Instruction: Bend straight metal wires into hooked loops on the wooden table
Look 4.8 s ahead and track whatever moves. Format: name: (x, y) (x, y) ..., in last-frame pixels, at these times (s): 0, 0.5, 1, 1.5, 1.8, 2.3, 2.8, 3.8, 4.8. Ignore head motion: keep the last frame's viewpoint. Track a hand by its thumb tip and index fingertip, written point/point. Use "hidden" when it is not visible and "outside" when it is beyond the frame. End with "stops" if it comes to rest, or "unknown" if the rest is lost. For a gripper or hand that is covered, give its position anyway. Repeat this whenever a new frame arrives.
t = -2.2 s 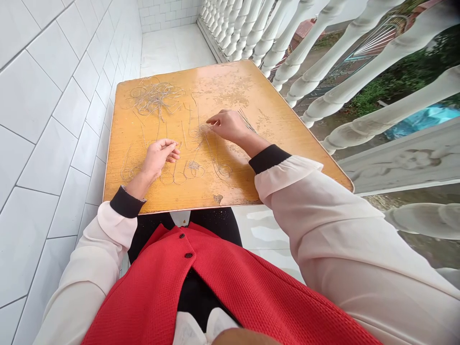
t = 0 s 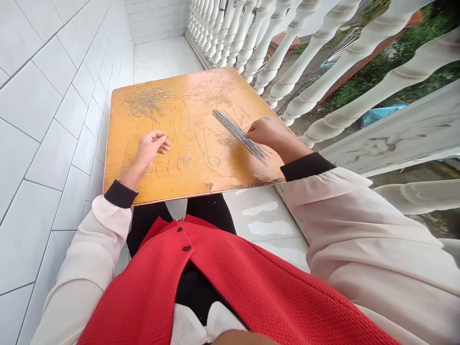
thin metal wire: (241, 126) (243, 129) (191, 130) (166, 139) (171, 142) (171, 141) (160, 136) (157, 130) (157, 126)
left hand: (167, 137)/(167, 139) (164, 142)/(166, 143) (173, 131)/(175, 135) (157, 129)/(158, 133) (163, 135)/(164, 139) (158, 132)/(163, 135) (162, 132)/(165, 139) (162, 135)/(164, 141) (159, 133)/(158, 146)
right hand: (247, 137)/(247, 138) (256, 136)/(256, 141) (192, 142)/(201, 144) (170, 144)/(171, 142) (174, 140)/(171, 141) (185, 124)/(182, 137) (180, 125)/(181, 139) (177, 132)/(178, 139) (179, 131)/(181, 139)

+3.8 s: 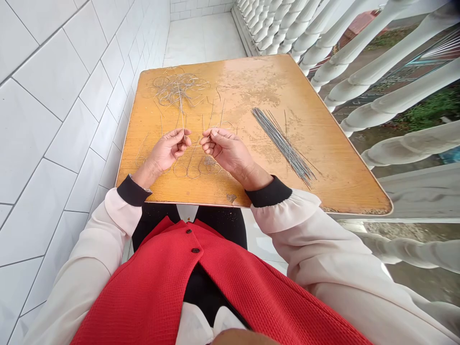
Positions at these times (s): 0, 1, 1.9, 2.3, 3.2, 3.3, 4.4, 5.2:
thin metal wire: (183, 122) (183, 117) (187, 132) (188, 134) (185, 122) (188, 123) (198, 126) (182, 118)
left hand: (187, 128)/(188, 135) (184, 125)/(180, 140) (194, 140)/(186, 151) (199, 143)/(188, 153) (189, 134)/(188, 140) (189, 136)/(189, 140) (191, 151)/(196, 145) (190, 141)/(187, 141)
right hand: (205, 127)/(205, 135) (207, 126)/(208, 135) (199, 151)/(207, 151) (194, 153)/(208, 153) (197, 141)/(199, 137) (198, 140)/(198, 138) (199, 146)/(190, 142) (207, 127)/(201, 137)

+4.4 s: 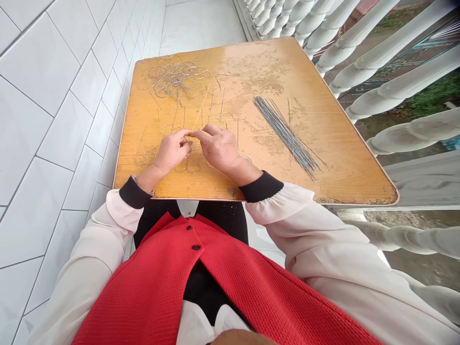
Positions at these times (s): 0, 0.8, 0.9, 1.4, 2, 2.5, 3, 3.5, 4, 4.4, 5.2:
thin metal wire: (197, 119) (179, 111) (176, 109) (191, 109) (191, 110) (181, 110) (185, 114) (184, 115) (187, 117) (190, 119) (184, 115)
left hand: (190, 144)/(195, 138) (189, 134)/(186, 135) (187, 134)/(185, 135) (190, 141)/(191, 137) (191, 138)/(192, 135) (189, 135)/(187, 136) (191, 127)/(189, 135) (192, 129)/(189, 138) (194, 132)/(193, 141) (195, 134)/(192, 143) (189, 134)/(188, 140)
right hand: (198, 139)/(189, 136) (206, 118)/(200, 130) (199, 128)/(198, 135) (192, 129)/(196, 138) (195, 124)/(198, 135) (193, 127)/(198, 135) (191, 133)/(200, 139) (194, 138)/(195, 135) (196, 137)/(191, 139) (194, 137)/(194, 141) (195, 129)/(200, 138)

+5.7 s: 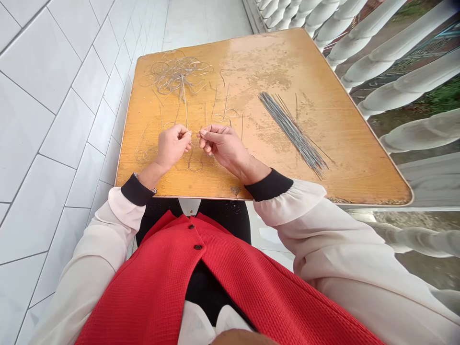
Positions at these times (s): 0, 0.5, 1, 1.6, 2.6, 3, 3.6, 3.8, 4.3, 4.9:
thin metal wire: (186, 111) (187, 112) (188, 111) (186, 113) (198, 112) (200, 111) (198, 110) (200, 109) (203, 110) (200, 104)
left hand: (189, 133)/(187, 139) (195, 129)/(190, 137) (195, 129)/(192, 137) (194, 125)/(191, 137) (193, 141)/(196, 134) (194, 141)/(196, 136) (194, 138)/(195, 138) (195, 137)/(195, 139) (193, 139)/(193, 143) (194, 136)/(194, 138)
right hand: (194, 131)/(201, 137) (196, 129)/(202, 133) (197, 126)/(203, 133) (197, 127)/(202, 136) (199, 136)/(194, 136) (201, 137)/(192, 135) (202, 133)/(194, 132) (201, 134)/(194, 134) (200, 135)/(195, 140) (197, 130)/(194, 131)

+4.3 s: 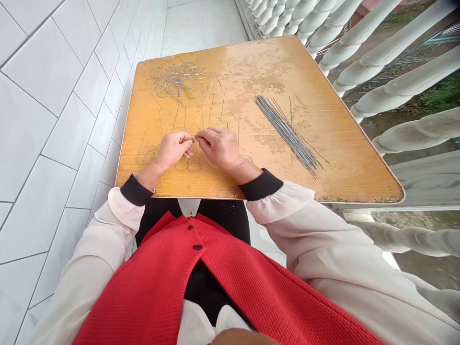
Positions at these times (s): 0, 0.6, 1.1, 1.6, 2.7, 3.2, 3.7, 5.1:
thin metal wire: (201, 113) (195, 108) (179, 111) (191, 111) (181, 83) (137, 138) (143, 136) (133, 129)
left hand: (192, 141)/(192, 145) (192, 138)/(193, 139) (187, 135)/(186, 139) (189, 136)/(188, 138) (164, 113)/(165, 113) (144, 143)/(144, 143) (150, 136)/(148, 139) (159, 145)/(158, 133)
right hand: (198, 137)/(194, 141) (195, 132)/(193, 133) (195, 130)/(195, 136) (190, 133)/(199, 140) (244, 99)/(240, 100) (228, 115)/(222, 116) (228, 118)/(220, 118) (163, 142)/(163, 138)

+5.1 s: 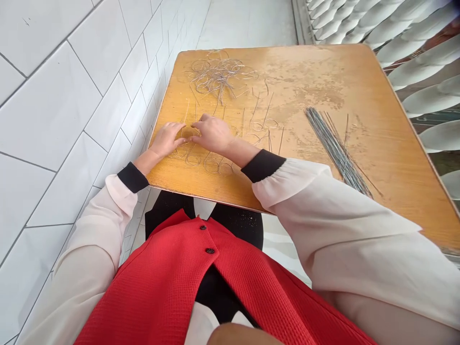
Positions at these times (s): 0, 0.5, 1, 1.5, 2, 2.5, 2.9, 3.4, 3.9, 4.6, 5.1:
left hand: (185, 140)/(186, 127) (185, 143)/(190, 127) (185, 142)/(190, 128) (184, 135)/(187, 122) (177, 141)/(179, 128) (184, 135)/(188, 123) (183, 138)/(188, 125) (183, 140)/(186, 129) (172, 144)/(175, 136) (175, 153)/(174, 149) (187, 153)/(188, 150)
right hand: (191, 137)/(191, 133) (191, 140)/(193, 138) (190, 140)/(189, 138) (201, 127)/(195, 121) (355, 141)/(344, 137) (234, 142)/(226, 143) (189, 134)/(190, 134) (191, 137)/(187, 134) (186, 137)/(184, 134) (257, 110)/(245, 111) (319, 158)/(326, 158)

